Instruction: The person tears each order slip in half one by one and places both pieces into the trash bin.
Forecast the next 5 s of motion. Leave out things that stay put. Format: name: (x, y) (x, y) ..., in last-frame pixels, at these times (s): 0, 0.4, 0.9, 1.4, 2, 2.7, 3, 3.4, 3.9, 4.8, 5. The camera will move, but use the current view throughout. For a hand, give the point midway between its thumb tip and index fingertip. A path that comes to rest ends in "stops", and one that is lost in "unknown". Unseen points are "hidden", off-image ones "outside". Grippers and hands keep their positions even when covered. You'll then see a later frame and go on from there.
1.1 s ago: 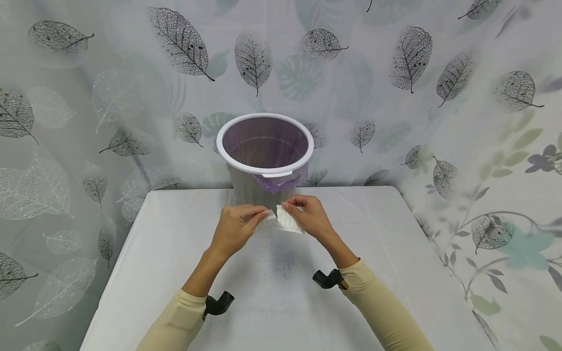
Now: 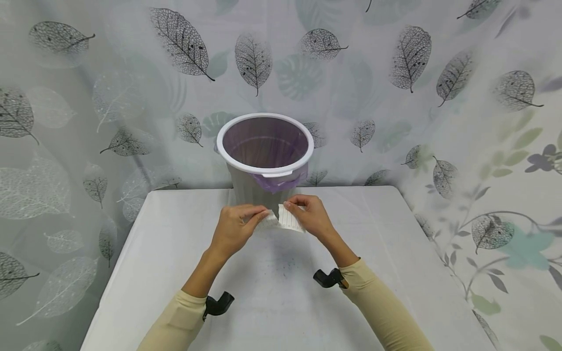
white order slip half: (268, 219) (268, 218) (268, 219) (268, 219) (264, 222) (246, 163) (250, 147) (252, 139) (251, 148) hidden hidden
white order slip half: (291, 218) (291, 218) (292, 217) (293, 218) (297, 217) (294, 177) (286, 155) (281, 147) (281, 175) outside outside
left hand: (271, 213) (271, 213) (271, 213) (271, 214) (267, 211) (248, 149) (252, 132) (256, 125) (253, 131) (260, 154) (264, 168)
right hand: (287, 206) (288, 206) (289, 205) (291, 206) (295, 203) (294, 161) (291, 138) (288, 131) (282, 135) (281, 152) (281, 153)

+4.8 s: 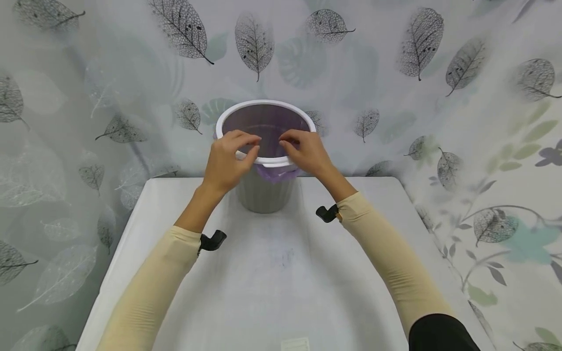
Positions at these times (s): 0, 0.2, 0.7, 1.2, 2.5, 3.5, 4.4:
white order slip half: (295, 345) (295, 345) (295, 345) outside (291, 349) (276, 232) (258, 144)
left hand: (261, 144) (265, 159) (288, 252) (304, 337) (294, 338) (271, 225) (253, 140)
right hand: (282, 142) (283, 143) (292, 152) (295, 157) (294, 159) (295, 159) (295, 153)

